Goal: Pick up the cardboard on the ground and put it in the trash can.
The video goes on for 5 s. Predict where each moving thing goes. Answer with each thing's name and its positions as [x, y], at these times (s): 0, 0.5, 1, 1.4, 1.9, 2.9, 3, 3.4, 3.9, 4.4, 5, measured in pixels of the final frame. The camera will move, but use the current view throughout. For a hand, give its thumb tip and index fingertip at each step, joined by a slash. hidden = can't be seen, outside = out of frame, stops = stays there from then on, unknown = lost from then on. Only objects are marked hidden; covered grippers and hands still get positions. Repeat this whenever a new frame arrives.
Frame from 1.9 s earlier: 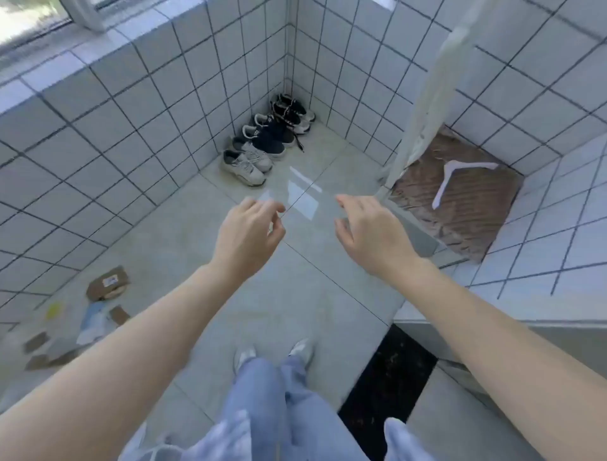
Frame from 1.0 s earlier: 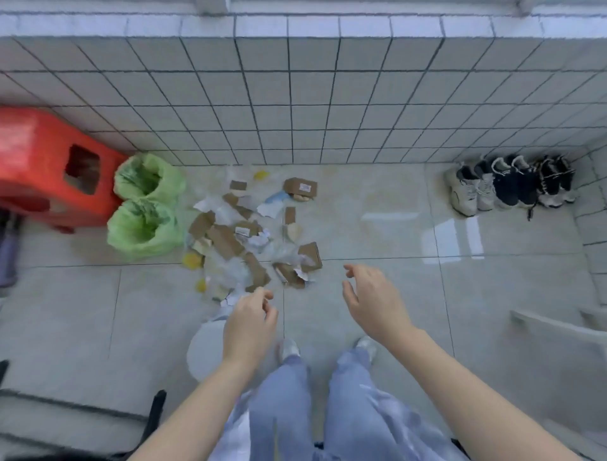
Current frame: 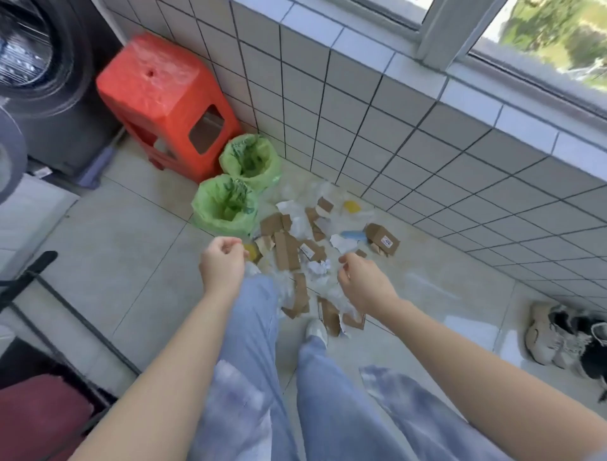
long flat cardboard piece: [271, 224] [271, 224] [271, 224] [271, 224] [274, 221] [271, 223] [269, 227] [273, 257] [273, 257] [274, 257] [271, 247]
small cardboard rectangle: hidden [283, 216] [283, 216] [283, 216] [283, 219] [299, 251] [301, 258] [305, 258] [308, 249] [302, 245] [303, 246]
cardboard piece with barcode label: [312, 251] [312, 251] [312, 251] [312, 251] [312, 251] [312, 251] [312, 251] [312, 251] [305, 245] [300, 243] [301, 248]
left hand: [234, 246]/[242, 243] [216, 198]/[221, 197] [253, 226]/[254, 225] [279, 229]/[278, 229] [272, 227]/[266, 216] [268, 224]/[267, 221] [268, 226]/[267, 222] [272, 253]/[274, 251] [274, 253]/[267, 244] [276, 251]/[272, 243] [274, 243]/[274, 241]
right hand: [345, 267]/[345, 267] [300, 225]/[303, 226] [288, 237]/[293, 237] [295, 237]/[297, 235] [284, 226]/[286, 226] [303, 255]/[302, 258] [309, 260]/[306, 265] [311, 258]/[310, 261] [309, 252]/[320, 247] [301, 250]/[315, 237] [298, 246]/[307, 247]

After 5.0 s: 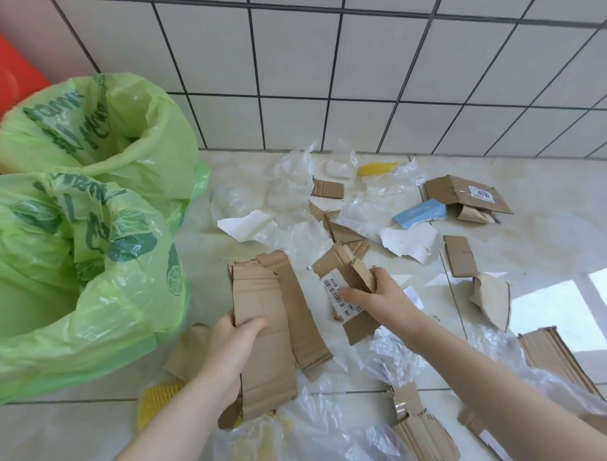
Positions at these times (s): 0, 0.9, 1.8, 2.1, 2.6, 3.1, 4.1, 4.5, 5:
long flat cardboard piece: [265, 337] outside [30, 225] [85, 266] [55, 284] stops
wide folded cardboard piece: [298, 309] outside [46, 220] [87, 276] hidden hidden hidden hidden hidden
small cardboard rectangle: [361, 275] [71, 191] [28, 228] hidden hidden hidden hidden hidden hidden
cardboard piece with barcode label: [342, 293] [80, 184] [65, 244] [94, 279] [89, 248] stops
white and blue carton scrap: [247, 226] [247, 226] [247, 226] [247, 226] [247, 226] [247, 226] [261, 243] [263, 252] [270, 200]
small corrugated cardboard square: [327, 189] [327, 189] [327, 189] [327, 189] [327, 189] [327, 189] [323, 196] [325, 206] [323, 226]
long narrow cardboard strip: [340, 231] [340, 231] [340, 231] [340, 231] [340, 231] [340, 231] [340, 231] [338, 235] [317, 242]
left hand: [269, 319]/[266, 312] outside [33, 268]/outside [22, 266]/outside [167, 260]/[169, 235] [271, 253]/[276, 247] [255, 253]/[258, 237] [248, 259]/[254, 239] [279, 214]/[262, 187]
right hand: [340, 290]/[357, 281] [92, 204]/[101, 188] [19, 258]/[43, 220] [41, 251]/[43, 212] [230, 218]/[216, 207] [344, 243]/[348, 236] [331, 205]/[334, 192] [337, 220]/[338, 203] [327, 232]/[332, 230]

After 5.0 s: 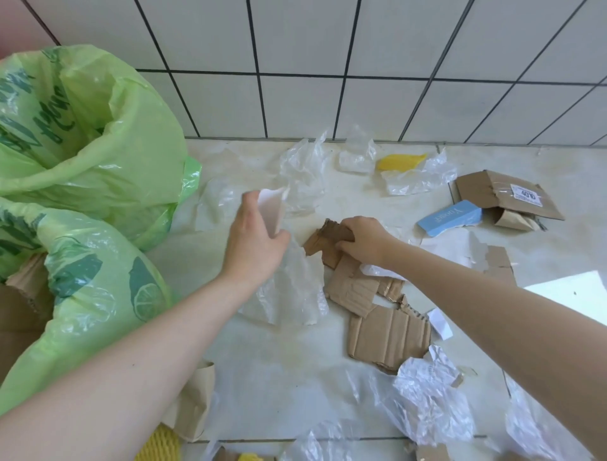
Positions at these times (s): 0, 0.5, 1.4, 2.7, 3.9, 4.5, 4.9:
white and blue carton scrap: [271, 209] [293, 262] [310, 291] [369, 356] [340, 327] [326, 339] [316, 335]
small corrugated cardboard square: [335, 232] [343, 264] [360, 264] [368, 262] [404, 268] [404, 297] [398, 285]
long narrow cardboard strip: [327, 251] [327, 253] [336, 262] [369, 288] [384, 296] [377, 324] [370, 311]
creased cardboard scrap: [352, 285] [352, 285] [365, 295] [372, 294] [382, 289] [376, 312] [371, 300]
ribbed cardboard scrap: hidden hidden hidden hidden [352, 367] [341, 376] [343, 378]
left hand: [281, 227]/[261, 193] [292, 281]/[279, 262] [288, 300]/[292, 282] [327, 372]/[348, 345] [322, 343]/[313, 323] [331, 361]/[312, 339] [322, 363]/[315, 339]
right hand: [339, 242]/[345, 238] [344, 279]/[354, 273] [363, 282]/[369, 270] [370, 287]/[378, 275] [385, 291]/[390, 285] [379, 313]/[384, 305] [374, 301]/[377, 289]

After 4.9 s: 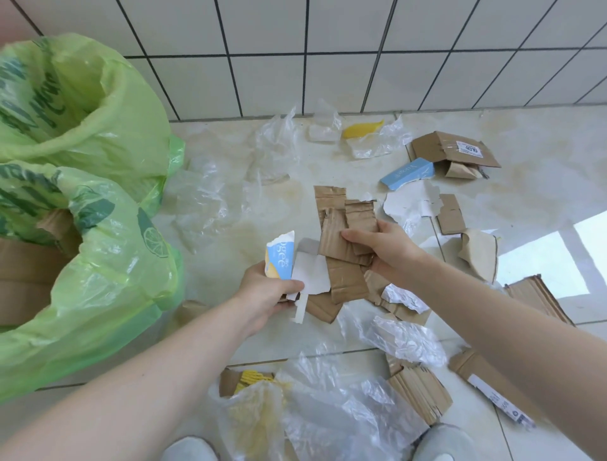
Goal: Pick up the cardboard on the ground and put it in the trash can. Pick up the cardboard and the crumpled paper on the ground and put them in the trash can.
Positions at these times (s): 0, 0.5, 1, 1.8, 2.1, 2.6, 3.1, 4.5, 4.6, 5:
white and blue carton scrap: [296, 266] [189, 214] outside hidden hidden hidden hidden hidden hidden hidden
small corrugated cardboard square: [360, 221] [329, 120] [165, 98] hidden hidden outside stops
long narrow cardboard strip: [340, 245] [291, 149] [138, 145] [40, 215] [30, 220] stops
creased cardboard scrap: [340, 237] [287, 150] [111, 143] [14, 290] stops
ribbed cardboard scrap: [322, 305] [249, 233] outside outside outside outside stops
crushed beige paper cup: [188, 315] [188, 315] [188, 315] [188, 315] [188, 315] [196, 322] [203, 330] [260, 360] [268, 373] [315, 454]
small dark cardboard scrap: [230, 382] [230, 382] [230, 382] [230, 382] [230, 382] [230, 382] [230, 382] [337, 293] [349, 298] [400, 344]
left hand: [303, 289]/[296, 272] [198, 243]/[183, 222] outside outside outside [198, 338]/[213, 316] [187, 355]/[210, 310] [274, 347]/[241, 345] [286, 361]/[246, 360] outside/[310, 443]
right hand: [340, 233]/[343, 226] [288, 139]/[294, 125] [73, 119]/[90, 108] [35, 218]/[11, 221] [89, 213]/[59, 218] [286, 321]/[272, 325] [248, 377]/[249, 362] [358, 294]/[352, 289] [366, 299]/[357, 279] [416, 347]/[419, 349]

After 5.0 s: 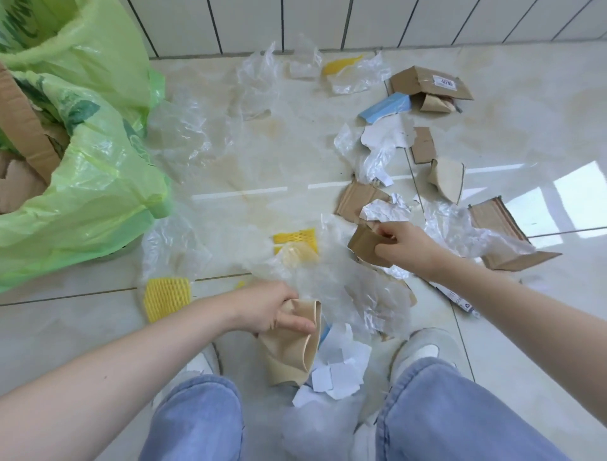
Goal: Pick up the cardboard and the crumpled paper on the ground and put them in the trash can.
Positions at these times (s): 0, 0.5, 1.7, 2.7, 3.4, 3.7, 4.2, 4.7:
crushed beige paper cup: [296, 333] [299, 368] [284, 349] [259, 260] outside outside outside [27, 175]
crushed beige paper cup: [285, 369] [276, 394] [266, 383] [267, 295] [50, 135] outside hidden hidden
small dark cardboard scrap: [369, 244] [419, 297] [343, 310] [354, 220] [124, 45] outside outside hidden
torn taped cardboard strip: [371, 279] [371, 279] [327, 299] [351, 228] [156, 91] [48, 86] [26, 140] [16, 172]
left hand: [317, 331]/[290, 322] [300, 372]/[281, 351] [289, 351]/[281, 340] [263, 260]/[259, 247] outside outside outside [47, 177]/outside
right hand: [383, 248]/[386, 250] [414, 296]/[425, 304] [346, 331]/[349, 316] [353, 242]/[355, 226] [161, 92]/[152, 91] [27, 71]/[47, 87] [2, 119]/[11, 117] outside

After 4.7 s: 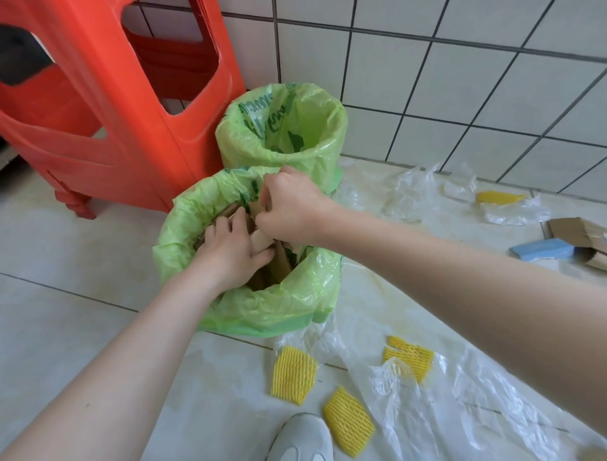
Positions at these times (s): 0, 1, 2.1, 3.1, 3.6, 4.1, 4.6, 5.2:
torn taped cardboard strip: [275, 247] [284, 233] hidden hidden hidden hidden hidden hidden
ridged square cardboard piece: [530, 364] [530, 364] [530, 364] [548, 376] [534, 365] [543, 345] [566, 352] [545, 365]
small plain cardboard rectangle: [591, 303] [591, 303] [591, 303] [591, 303] [588, 303] [583, 307] outside outside
crumpled white paper: [547, 367] [547, 367] [547, 367] [547, 367] [547, 367] [587, 346] outside outside
left hand: [273, 247]/[239, 203] [278, 235]/[250, 192] [535, 334]/[533, 327] [518, 367]/[534, 331] [513, 377]/[525, 330] [523, 351]/[538, 334] [548, 332]/[555, 335] [526, 336]/[531, 335]
right hand: [265, 211]/[266, 202] [328, 202]/[320, 194] outside outside/[605, 334] [586, 303]/outside [576, 307]/[598, 310] outside outside

